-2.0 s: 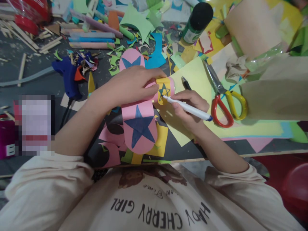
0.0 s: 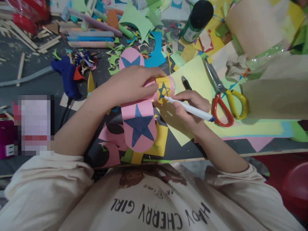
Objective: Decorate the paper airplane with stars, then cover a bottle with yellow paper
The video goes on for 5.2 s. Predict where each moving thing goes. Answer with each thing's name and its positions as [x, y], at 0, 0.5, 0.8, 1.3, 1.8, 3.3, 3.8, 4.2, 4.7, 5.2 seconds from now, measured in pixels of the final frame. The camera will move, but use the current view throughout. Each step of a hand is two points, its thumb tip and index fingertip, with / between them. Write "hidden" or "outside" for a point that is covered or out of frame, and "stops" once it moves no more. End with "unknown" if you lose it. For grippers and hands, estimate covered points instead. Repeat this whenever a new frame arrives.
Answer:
white marker with blue end: [190, 109] [188, 108] [192, 105] [190, 107] [191, 107] [192, 107] [193, 107] [192, 107] [193, 107] [195, 105]
right hand: [172, 103]/[169, 104] [172, 102]/[168, 102] [174, 101]/[172, 99] [172, 102]/[168, 100] [173, 101]/[169, 100] [176, 100]/[172, 101] [176, 101]/[172, 101] [174, 101]/[171, 102] [176, 101]/[172, 103] [179, 99]/[175, 98]

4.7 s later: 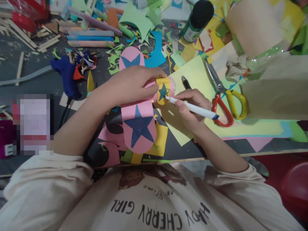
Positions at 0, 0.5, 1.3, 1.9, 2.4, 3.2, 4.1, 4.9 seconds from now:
right hand: [176, 101]/[172, 103] [178, 99]/[175, 98] [178, 98]/[174, 97] [179, 99]/[175, 98] [179, 98]/[177, 97] [180, 97]/[177, 97] [176, 99]/[174, 97] [177, 100]/[173, 104]

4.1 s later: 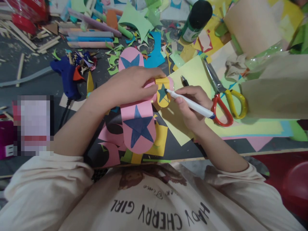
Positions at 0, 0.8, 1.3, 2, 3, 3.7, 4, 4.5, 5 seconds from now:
right hand: [176, 99]/[173, 96] [176, 100]/[173, 103] [176, 100]/[174, 103] [177, 99]/[174, 102] [178, 100]/[175, 103] stops

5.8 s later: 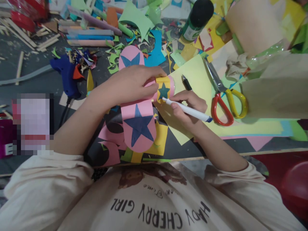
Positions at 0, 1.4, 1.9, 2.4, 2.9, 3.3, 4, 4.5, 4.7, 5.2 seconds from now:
pink paper airplane with stars: [137, 105] [139, 108] [134, 100] [203, 17] outside stops
white marker with blue end: [188, 110] [183, 93] [183, 93] [241, 75] [181, 92] [169, 93] [169, 94] [164, 101] [162, 105] [126, 58]
clear marker cap: hidden hidden hidden hidden [112, 99] [118, 96] [140, 94] [143, 104] [142, 107] hidden
pale yellow paper sheet: [194, 83] [194, 83] [194, 83] [194, 83] [194, 83] [194, 83] [194, 83] [194, 83] [194, 83] [181, 99]
left hand: [156, 86]/[162, 80] [161, 86]/[173, 63] [118, 32]/[138, 27] [134, 96]/[130, 94] [118, 85]/[110, 84] [122, 102]/[123, 96] [142, 96]/[148, 91] [146, 103]/[152, 102] [147, 105]/[150, 103] [124, 85]/[124, 68]
right hand: [171, 104]/[168, 106] [166, 96]/[170, 77] [168, 101]/[167, 83] [232, 54]/[230, 59] [179, 80]/[171, 86] [167, 89]/[162, 91] [166, 91]/[160, 93] [162, 99]/[157, 101] [158, 101]/[155, 105] [172, 129]/[176, 105]

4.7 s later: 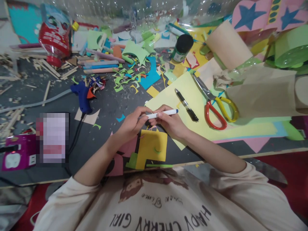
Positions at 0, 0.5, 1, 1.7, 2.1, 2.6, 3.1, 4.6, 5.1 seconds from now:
white marker with blue end: [161, 114] [129, 80] [127, 81] stops
bright yellow paper offcut: [153, 146] [153, 146] [218, 83] [217, 91] [217, 93] [204, 99] [168, 142] stops
pale yellow paper sheet: [178, 105] [178, 108] [199, 94] [206, 75] [206, 75] [189, 78] [203, 88] [178, 110] [181, 111]
stack of colored paper sheets: [236, 130] [236, 130] [236, 130] [230, 130] [231, 130] [198, 125] [195, 123] [204, 123] [188, 118]
left hand: [148, 116]/[151, 113] [128, 100]/[128, 87] [169, 138]/[178, 132] [195, 113]/[194, 114] [181, 112]/[184, 114] [153, 106]/[151, 109] [159, 99]/[159, 87] [160, 97]/[156, 100] [144, 87]/[140, 93]
right hand: [156, 112]/[155, 115] [172, 135]/[174, 113] [221, 95]/[217, 97] [199, 115]/[195, 105] [199, 114]/[193, 104] [198, 121]/[190, 115] [190, 121]/[186, 107] [179, 118]/[179, 102] [185, 116]/[185, 101]

